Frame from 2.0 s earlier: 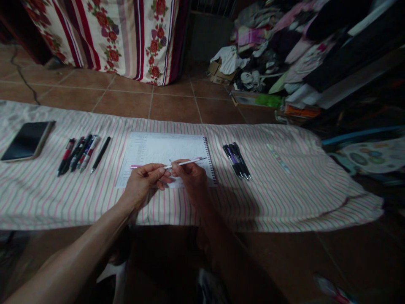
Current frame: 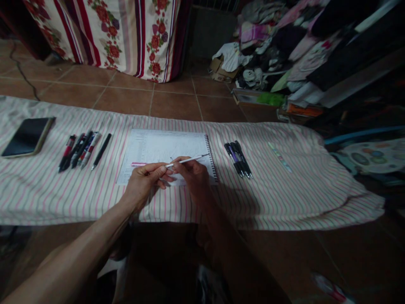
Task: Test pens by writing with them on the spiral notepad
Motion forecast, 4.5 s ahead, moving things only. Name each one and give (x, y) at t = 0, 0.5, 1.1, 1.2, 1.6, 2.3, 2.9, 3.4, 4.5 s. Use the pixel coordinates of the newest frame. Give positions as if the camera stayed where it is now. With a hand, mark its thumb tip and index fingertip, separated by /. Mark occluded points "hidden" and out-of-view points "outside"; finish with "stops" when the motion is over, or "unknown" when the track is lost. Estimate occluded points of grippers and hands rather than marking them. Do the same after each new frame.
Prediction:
white pen refill with black tip: (187, 160) (186, 161) (194, 157) (193, 157) (192, 156) (194, 156) (192, 157) (192, 157) (189, 158)
pink pen upper barrel with clip: (140, 164) (140, 164) (155, 163) (153, 165) (152, 163) (162, 165) (163, 165) stops
left hand: (169, 169)/(171, 168) (171, 168)/(171, 165) (155, 169)/(160, 164) (153, 169)/(159, 164) (153, 165)/(155, 162) (162, 165)/(164, 165) (162, 165)/(165, 166) (163, 165)/(166, 166) (166, 166)/(168, 167)
right hand: (174, 164)/(173, 165) (176, 163)/(173, 165) (183, 156)/(182, 159) (182, 156)/(182, 159) (181, 156)/(180, 158) (183, 155)/(182, 157) (181, 158)/(180, 159) (180, 158)/(179, 160) (178, 160)/(177, 162)

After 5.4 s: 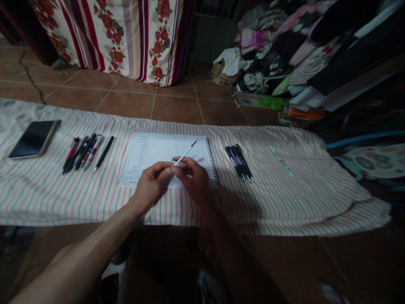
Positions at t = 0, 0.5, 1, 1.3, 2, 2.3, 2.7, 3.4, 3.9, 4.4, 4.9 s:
white pen refill with black tip: (182, 157) (185, 159) (182, 160) (181, 159) (149, 151) (146, 151) (148, 151) (157, 156) (161, 157) (165, 160) (172, 162)
pink pen upper barrel with clip: (170, 169) (173, 169) (173, 169) (173, 169) (146, 168) (143, 168) (143, 168) (151, 171) (155, 174) (159, 178) (162, 181)
small metal pen spring: (172, 161) (172, 161) (172, 161) (172, 161) (172, 161) (172, 161) (172, 160) (171, 157) (179, 155) (186, 152) (191, 151)
left hand: (174, 170)/(175, 168) (177, 170)/(176, 170) (176, 170)/(176, 170) (177, 170)/(177, 169) (149, 159)/(150, 156) (146, 160)/(149, 157) (145, 160)/(149, 159) (154, 163)/(157, 162) (161, 161)/(163, 164) (167, 163)/(168, 166) (173, 167)/(173, 165)
right hand: (173, 168)/(173, 161) (184, 158)/(178, 156) (180, 160)/(174, 159) (177, 163)/(176, 154) (187, 157)/(184, 153) (177, 162)/(175, 159) (173, 163)/(174, 161) (175, 159)/(174, 160) (180, 156)/(182, 156) (188, 155)/(188, 152) (194, 153)/(192, 150)

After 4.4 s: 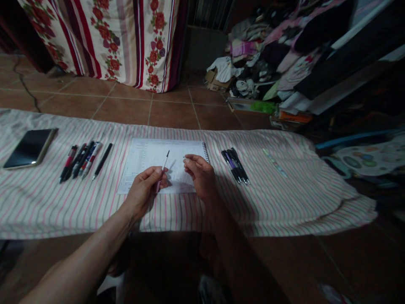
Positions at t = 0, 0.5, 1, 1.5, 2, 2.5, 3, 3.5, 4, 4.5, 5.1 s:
white pen refill with black tip: (164, 165) (170, 167) (175, 171) (176, 172) (176, 173) (176, 172) (175, 172) (175, 173) (174, 172) (175, 172) (170, 169)
small metal pen spring: (184, 158) (189, 157) (191, 157) (187, 161) (186, 163) (186, 162) (184, 163) (183, 164) (181, 164) (181, 164) (176, 161)
left hand: (166, 169)/(167, 171) (172, 173)/(172, 171) (176, 176)/(174, 178) (176, 177)/(174, 180) (176, 177)/(174, 180) (176, 176)/(175, 181) (175, 176)/(174, 181) (176, 176)/(175, 181) (175, 176)/(174, 180) (174, 175)/(173, 179) (169, 175)/(170, 178)
right hand: (186, 160)/(186, 158) (192, 159)/(189, 156) (193, 158)/(193, 155) (189, 159)/(188, 158) (188, 160)/(187, 159) (188, 160)/(187, 158) (187, 161)/(186, 159) (185, 162)/(184, 160) (186, 161)/(181, 160) (191, 157)/(186, 155) (194, 167)/(188, 159)

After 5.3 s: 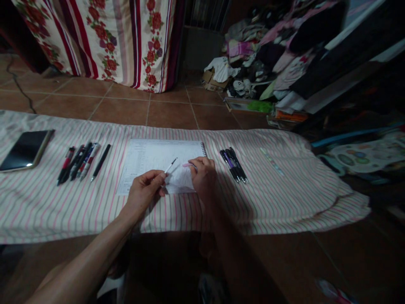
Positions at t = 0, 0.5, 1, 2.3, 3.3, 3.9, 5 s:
pink pen front grip section: (187, 165) (192, 159) (191, 157) (194, 157) (187, 160) (180, 164) (179, 167)
small metal pen spring: (174, 160) (173, 160) (174, 161) (181, 167) hidden hidden hidden
right hand: (192, 166)/(188, 162) (193, 157)/(193, 153) (204, 150)/(190, 153) (196, 155)/(192, 151) (187, 160)/(183, 156) (180, 164)/(177, 160) (176, 166)/(177, 166)

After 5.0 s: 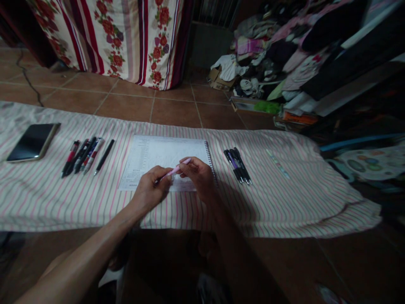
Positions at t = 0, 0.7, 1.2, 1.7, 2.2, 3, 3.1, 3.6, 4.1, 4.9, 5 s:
pink pen upper barrel with clip: (168, 175) (168, 178) (166, 179) (166, 182) (167, 183) (163, 179) (163, 180) (167, 181) (160, 179) stops
pink pen front grip section: (182, 165) (181, 172) (181, 174) (184, 177) (184, 179) (176, 175) (177, 176) (181, 177) (176, 171) stops
left hand: (171, 176)/(176, 174) (167, 181)/(174, 178) (168, 182)/(171, 176) (168, 186)/(173, 180) (170, 187)/(174, 182) (165, 181)/(168, 176) (165, 183)/(169, 177) (166, 185)/(172, 179) (166, 179)/(168, 177) stops
right hand: (180, 164)/(180, 164) (175, 176)/(178, 171) (173, 177)/(177, 175) (172, 175)/(180, 184) (172, 173)/(186, 189) (176, 178)/(174, 174) (175, 179)/(174, 176) (175, 178)/(177, 181) (181, 171)/(180, 163) (181, 170)/(179, 169) (181, 169)/(179, 169)

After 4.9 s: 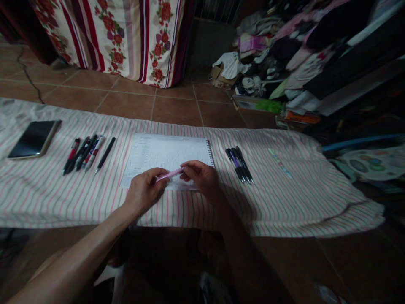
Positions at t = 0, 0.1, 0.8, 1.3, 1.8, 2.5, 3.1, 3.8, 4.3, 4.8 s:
right hand: (183, 168)/(181, 168) (182, 168)/(181, 168) (186, 167)/(183, 165) (185, 165)/(189, 177) (194, 160)/(186, 156) (186, 163)/(189, 179) (184, 165)/(180, 163) (183, 164)/(187, 175) (184, 165)/(180, 163) (183, 165)/(184, 170)

